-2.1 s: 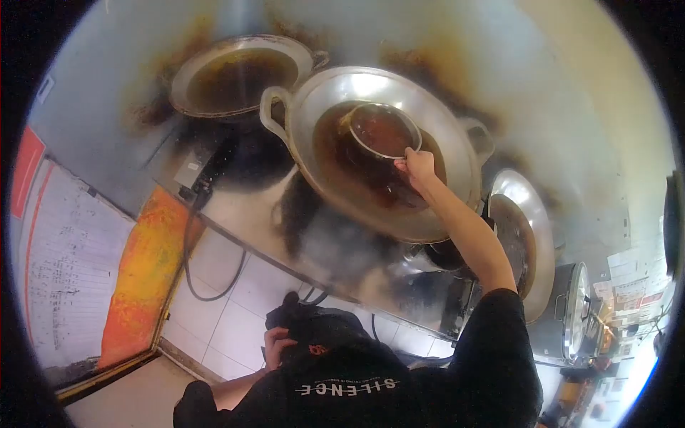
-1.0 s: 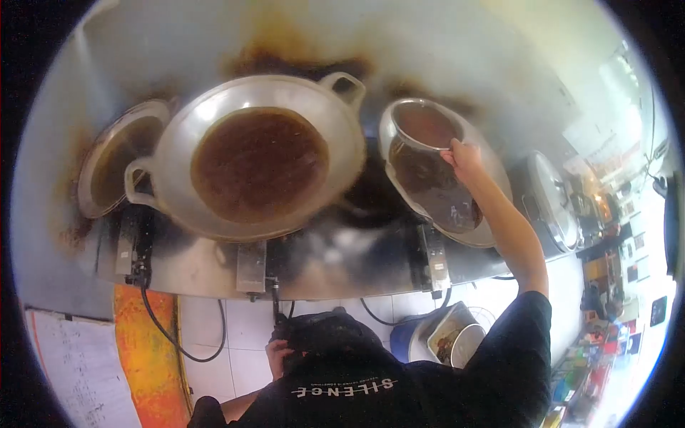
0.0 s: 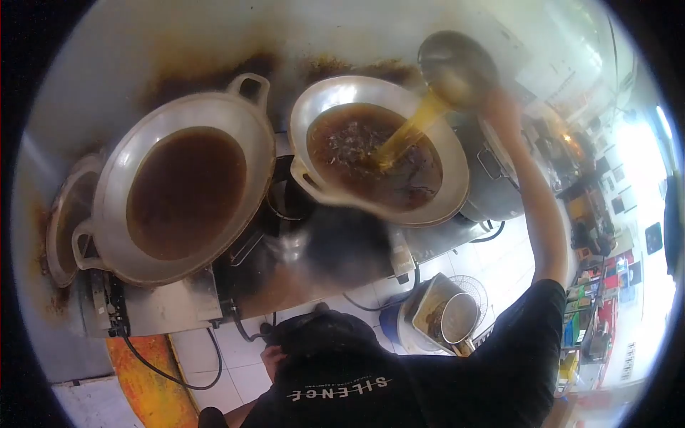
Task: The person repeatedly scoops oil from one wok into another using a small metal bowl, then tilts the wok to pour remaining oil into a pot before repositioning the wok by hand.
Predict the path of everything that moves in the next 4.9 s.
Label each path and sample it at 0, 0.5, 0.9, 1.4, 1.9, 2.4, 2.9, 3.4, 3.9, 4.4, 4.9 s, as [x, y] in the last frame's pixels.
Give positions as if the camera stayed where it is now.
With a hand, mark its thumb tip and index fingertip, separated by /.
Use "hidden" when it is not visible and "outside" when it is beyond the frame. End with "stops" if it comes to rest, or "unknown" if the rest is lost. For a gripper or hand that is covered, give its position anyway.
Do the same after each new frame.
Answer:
small metal bowl: [457, 71] [398, 87] [220, 101] [185, 162] [162, 182] [190, 131] [361, 113] [452, 102] [420, 125] [368, 93] [196, 132]
left hand: [282, 354]/[278, 347] [278, 361]/[273, 356] [268, 384]/[257, 379] [242, 397]/[232, 394] [238, 400]/[227, 395] [251, 392]/[240, 388] [274, 375]/[266, 372] [283, 366]/[280, 358] [277, 365]/[276, 358] [272, 374]/[266, 369] [258, 393]/[248, 391]
right hand: [489, 92]/[491, 101] [431, 97]/[437, 104] [254, 98]/[265, 96] [200, 157]/[207, 150] [183, 177]/[189, 184] [219, 128]/[223, 137] [395, 119]/[393, 133] [476, 120]/[478, 131] [454, 118]/[461, 117] [410, 105]/[417, 106] [218, 114]/[227, 110]

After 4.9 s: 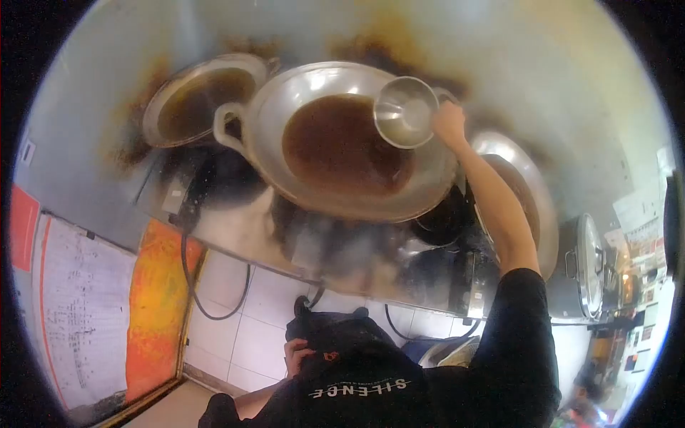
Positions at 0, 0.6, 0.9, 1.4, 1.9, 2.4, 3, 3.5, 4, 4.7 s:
small metal bowl: [407, 111] [360, 135] [339, 136] [355, 115] [499, 153] [557, 208] [577, 197] [526, 150] [402, 113] [339, 136]
left hand: [319, 357]/[311, 350] [288, 355]/[280, 349] [286, 356]/[279, 351] [291, 356]/[285, 353] [313, 351]/[309, 345] [339, 347]/[341, 338] [356, 343]/[354, 335] [338, 346]/[334, 340] [311, 354]/[305, 349] [284, 353]/[277, 345]
right hand: [437, 113]/[443, 114] [384, 132]/[392, 134] [370, 147]/[371, 152] [388, 132]/[388, 137] [523, 175]/[520, 179] [572, 226]/[572, 232] [592, 216]/[593, 220] [542, 175]/[542, 182] [427, 118]/[430, 120] [368, 147]/[371, 153]

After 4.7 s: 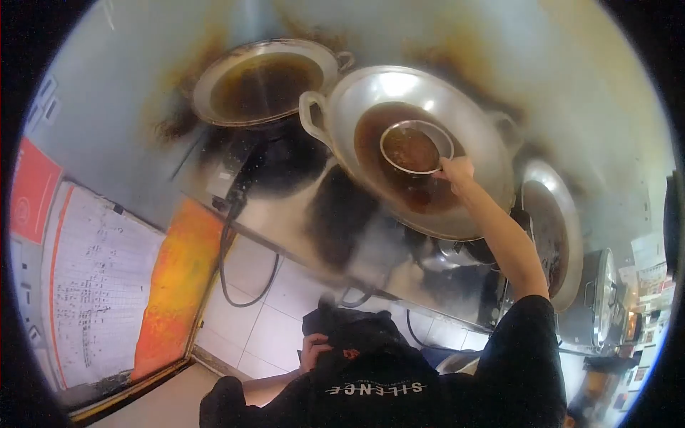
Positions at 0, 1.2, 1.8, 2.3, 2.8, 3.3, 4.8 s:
small metal bowl: [416, 147] [570, 215] [598, 246] [617, 225] [569, 201] [483, 137] [449, 135]
left hand: [334, 355]/[328, 346] [380, 352]/[378, 345] [407, 347]/[408, 340] [406, 346]/[407, 339] [404, 362]/[402, 345] [372, 360]/[365, 349] [351, 355]/[346, 346]
right hand: [444, 162]/[445, 168] [581, 237]/[578, 242] [606, 265]/[603, 270] [621, 252]/[620, 255] [580, 228]/[577, 227] [507, 146]/[510, 149] [481, 156]/[479, 162]

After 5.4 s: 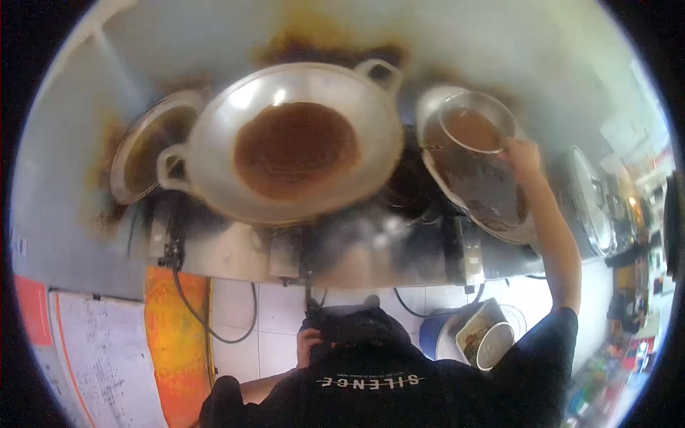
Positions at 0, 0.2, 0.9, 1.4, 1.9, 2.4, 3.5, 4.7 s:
small metal bowl: [476, 122] [517, 141] [565, 104] [521, 124] [358, 91] [315, 121] [337, 87] [583, 111]
left hand: [324, 344]/[318, 338] [332, 341]/[330, 335] [346, 336]/[345, 328] [345, 341]/[342, 334] [323, 354]/[316, 348] [294, 360]/[283, 354] [302, 356]/[295, 349] [352, 330]/[352, 322]
right hand: [506, 138]/[504, 148] [540, 157]/[541, 167] [582, 133]/[581, 139] [544, 140]/[546, 146] [393, 92]/[399, 99] [341, 111]/[349, 111] [377, 97]/[378, 104] [598, 142]/[596, 148]

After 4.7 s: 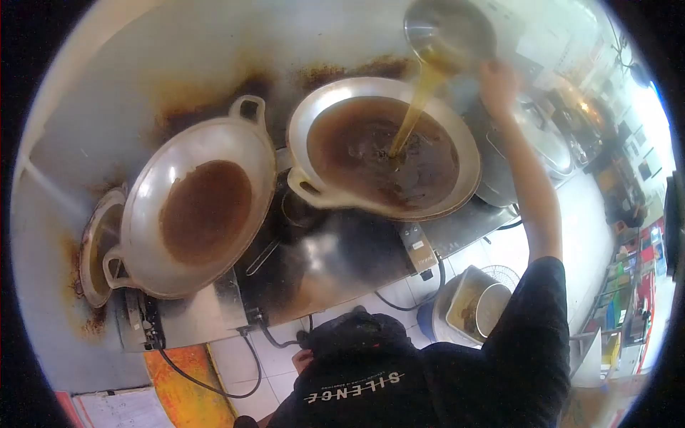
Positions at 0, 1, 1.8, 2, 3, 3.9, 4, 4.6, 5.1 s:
small metal bowl: [449, 34] [201, 154] [193, 214] [184, 220] [381, 100] [397, 98] [371, 103] [199, 166] [193, 203]
left hand: [312, 357]/[309, 350] [280, 387]/[271, 385] [252, 395]/[244, 391] [252, 395]/[246, 391] [313, 363]/[305, 358] [327, 363]/[319, 359] [322, 365]/[312, 360] [274, 393]/[265, 390] [251, 399]/[241, 393]
right hand: [485, 58]/[489, 67] [220, 139]/[230, 138] [210, 203]/[219, 202] [206, 213]/[209, 217] [415, 102]/[424, 109] [433, 96]/[439, 102] [408, 104]/[410, 113] [216, 152]/[225, 149] [207, 192]/[217, 190]

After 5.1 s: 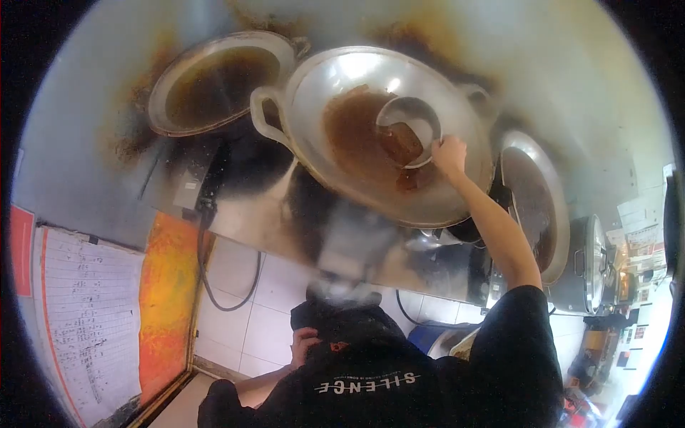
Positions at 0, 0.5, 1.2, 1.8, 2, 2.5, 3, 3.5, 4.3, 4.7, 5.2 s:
small metal bowl: [408, 132] [380, 126] [556, 178] [601, 208] [617, 202] [574, 189] [447, 111] [413, 137] [382, 110] [430, 119] [461, 120]
left hand: [325, 349]/[319, 339] [319, 345]/[314, 338] [339, 329]/[340, 323] [371, 330]/[371, 325] [374, 330]/[374, 325] [391, 337]/[390, 336] [349, 350]/[344, 342] [323, 351]/[316, 341] [317, 342]/[311, 334] [333, 341]/[328, 332] [332, 336]/[332, 331]
right hand: [438, 140]/[443, 145] [414, 146]/[410, 151] [571, 204]/[566, 208] [608, 231]/[606, 234] [621, 228]/[617, 232] [586, 210]/[581, 215] [475, 119]/[478, 123] [442, 143]/[449, 148] [421, 130]/[416, 138] [466, 141]/[465, 150] [496, 144]/[497, 151]

